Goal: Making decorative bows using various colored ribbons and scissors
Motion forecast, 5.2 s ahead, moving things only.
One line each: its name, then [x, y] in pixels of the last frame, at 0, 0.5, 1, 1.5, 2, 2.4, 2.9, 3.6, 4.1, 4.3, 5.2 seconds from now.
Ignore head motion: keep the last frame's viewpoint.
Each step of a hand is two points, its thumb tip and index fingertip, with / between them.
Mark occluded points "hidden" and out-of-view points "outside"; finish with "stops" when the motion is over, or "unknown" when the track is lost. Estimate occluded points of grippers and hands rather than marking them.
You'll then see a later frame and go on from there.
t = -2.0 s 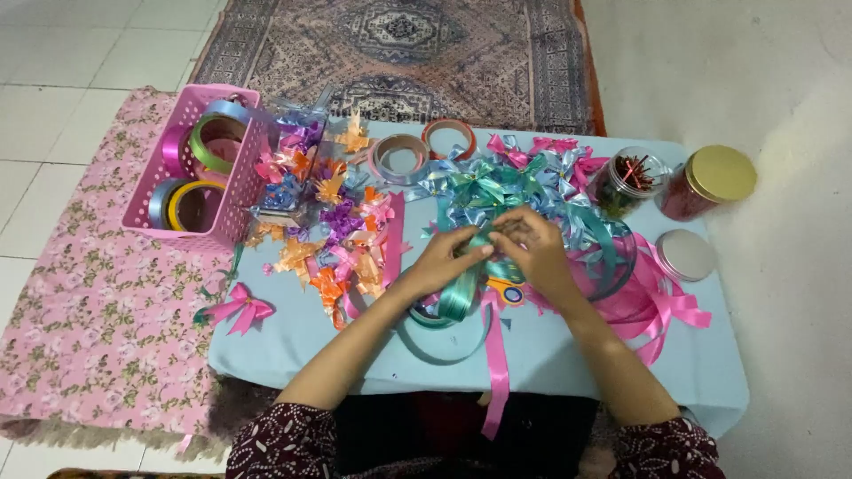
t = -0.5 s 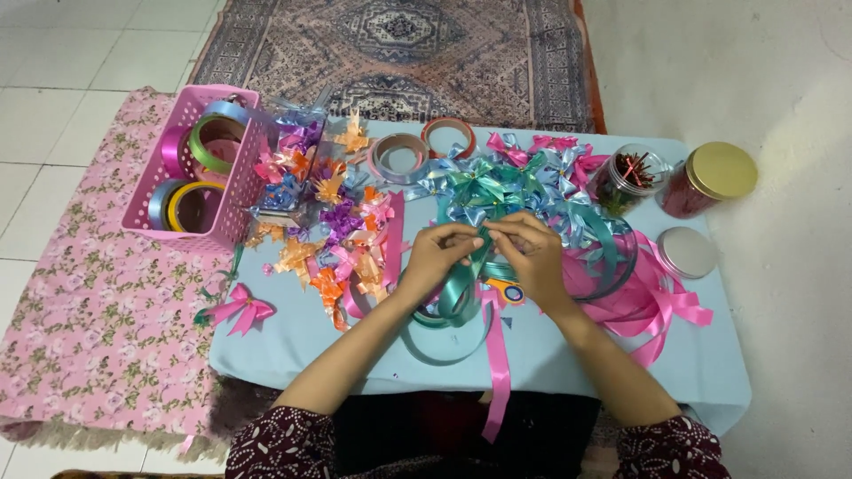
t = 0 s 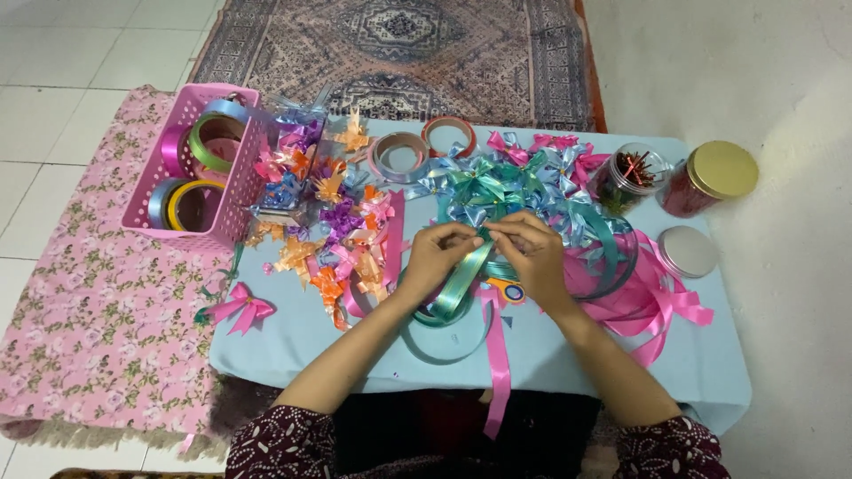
teal satin ribbon strip: [459, 279] [450, 282] [450, 284] [451, 286] [456, 283] [458, 285] [468, 287] [475, 282] stops
right hand: [494, 233]/[485, 222] [496, 239]/[490, 234] [491, 247]/[489, 244] [491, 239]/[488, 237] [493, 236]/[490, 231] [491, 238]/[490, 227] [497, 234]/[492, 228] [497, 238]/[490, 226] stops

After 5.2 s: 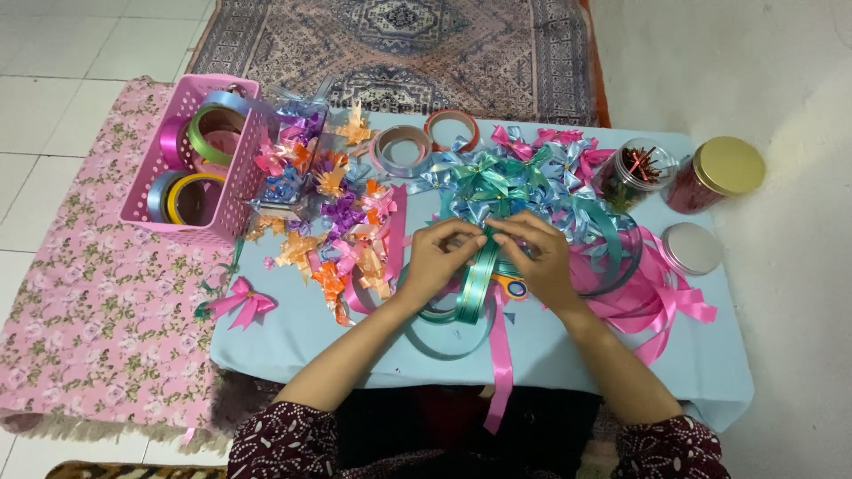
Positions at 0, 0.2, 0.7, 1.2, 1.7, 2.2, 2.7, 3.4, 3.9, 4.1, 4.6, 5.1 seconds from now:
teal satin ribbon strip: [475, 279] [475, 280] [472, 278] [457, 284] [456, 285] [456, 283] [456, 284] [467, 286] [453, 285] [457, 288] [458, 288] [465, 272]
right hand: [496, 236]/[489, 221] [496, 236]/[489, 222] [556, 198]/[512, 193] [500, 242]/[494, 230] [508, 233]/[503, 224] [530, 206]/[497, 211] [498, 239]/[492, 224] [494, 242]/[493, 237] [498, 249]/[497, 247] [495, 245]/[492, 241] [491, 240]/[489, 231] [492, 240]/[491, 225]

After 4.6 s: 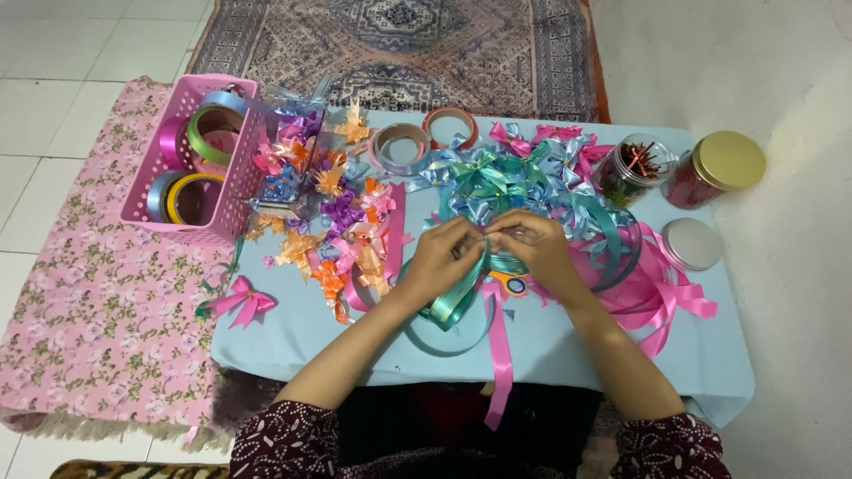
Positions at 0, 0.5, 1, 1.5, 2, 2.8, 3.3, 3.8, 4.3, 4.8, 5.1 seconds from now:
teal satin ribbon strip: [458, 286] [464, 269] [465, 267] [465, 264] [463, 262] [455, 258] stops
orange-handled scissors: [509, 281] [509, 281] [509, 281] [509, 281] [509, 281] [497, 274] [502, 258] stops
left hand: [485, 242]/[482, 243] [483, 241]/[484, 240] [480, 238]/[483, 235] [481, 237]/[481, 231] [476, 238]/[477, 231] [474, 232]/[472, 226] [465, 222]/[463, 218] [470, 224]/[468, 220] [471, 227]/[470, 222] [468, 226]/[466, 222] [475, 233]/[472, 226]
right hand: [491, 237]/[488, 228] [492, 237]/[490, 222] [493, 234]/[485, 223] [493, 234]/[485, 224] [495, 228]/[487, 218] [515, 280]/[499, 266] [515, 281]/[500, 251] [501, 276]/[493, 241] stops

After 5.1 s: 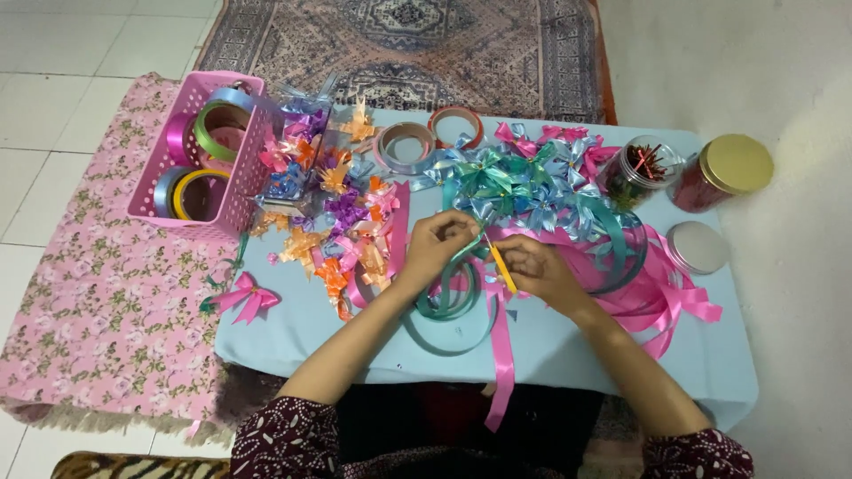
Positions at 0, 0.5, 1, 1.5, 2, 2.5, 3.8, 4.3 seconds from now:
teal satin ribbon strip: [458, 261] [458, 261] [456, 258] [452, 244] [473, 245] [479, 237] [479, 238] [483, 227]
left hand: [478, 233]/[476, 226] [476, 234]/[476, 227] [473, 229]/[471, 223] [455, 206]/[455, 199] [470, 224]/[465, 215] [460, 211]/[464, 226] [469, 222]/[474, 216] [462, 227]/[474, 218]
right hand: [501, 280]/[494, 247] [500, 277]/[493, 245] [503, 268]/[498, 234] [497, 283]/[490, 265] [468, 268]/[477, 227] [492, 231]/[492, 228] [488, 244]/[490, 223] [483, 248]/[484, 234]

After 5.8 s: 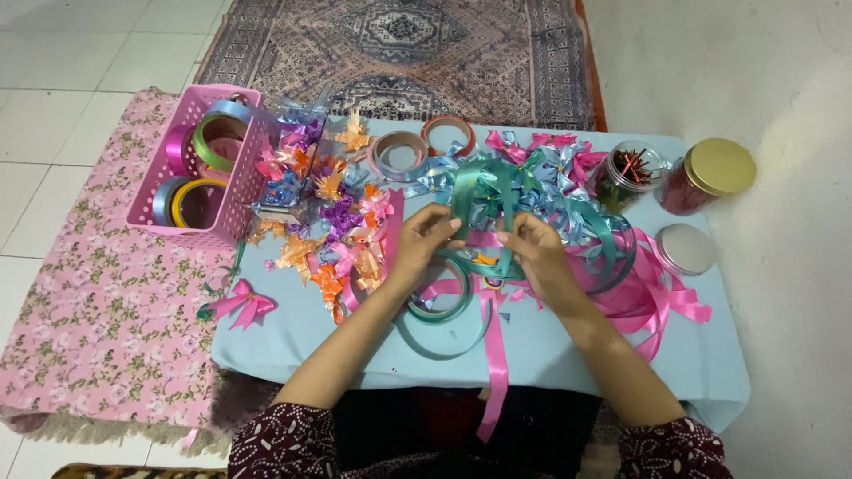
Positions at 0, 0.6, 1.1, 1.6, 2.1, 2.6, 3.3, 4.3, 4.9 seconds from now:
teal satin ribbon strip: [482, 206] [479, 226] [486, 227] [480, 229] [478, 232] [480, 233] [479, 233] [490, 252] [491, 255]
left hand: [460, 221]/[457, 215] [475, 244]/[468, 234] [480, 248]/[466, 206] [474, 240]/[477, 220] [475, 243]/[471, 239] [476, 249]/[475, 236] [477, 245]/[475, 238] [474, 264]/[485, 249] [471, 261]/[483, 251]
right hand: [492, 235]/[511, 234] [486, 239]/[493, 227] [492, 238]/[502, 236] [482, 247]/[492, 225] [489, 242]/[496, 233] [487, 241]/[496, 232] [486, 243]/[496, 229] [501, 238]/[496, 236] [506, 245]/[500, 251]

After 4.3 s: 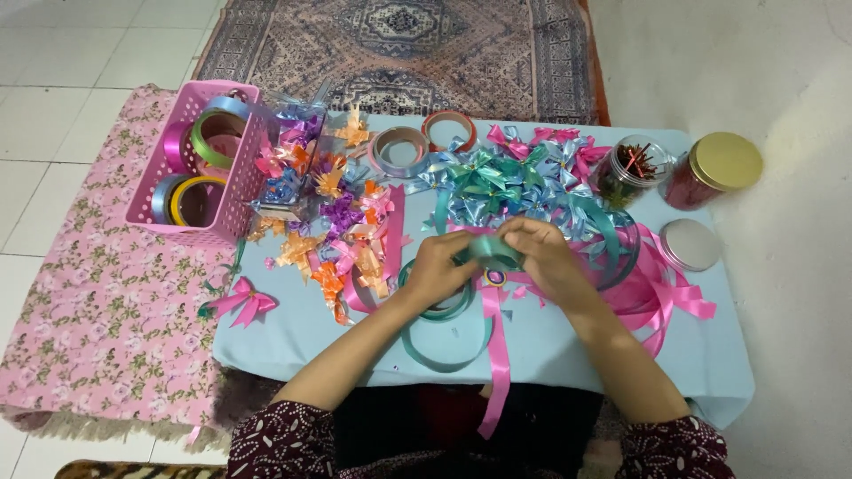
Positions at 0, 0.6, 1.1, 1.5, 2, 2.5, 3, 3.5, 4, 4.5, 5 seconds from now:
teal satin ribbon strip: [491, 250] [491, 253] [494, 254] [491, 253] [491, 255] [488, 255] [486, 257] [492, 262] [493, 264] [492, 260] [495, 267]
left hand: [475, 262]/[485, 248] [472, 259]/[483, 249] [478, 251]/[480, 250] [472, 251]/[479, 245] [461, 256]/[481, 242] [470, 257]/[482, 245] [471, 257]/[481, 242] [473, 262]/[487, 246] [487, 267]/[490, 256] [482, 263]/[489, 252] [487, 276]/[493, 271]
right hand: [502, 236]/[497, 234] [507, 243]/[501, 250] [495, 244]/[491, 234] [498, 254]/[486, 228] [505, 253]/[499, 249] [491, 249]/[487, 243] [490, 249]/[487, 240] [495, 254]/[492, 245] [492, 262]/[490, 254] [499, 259]/[497, 245] [499, 272]/[498, 263]

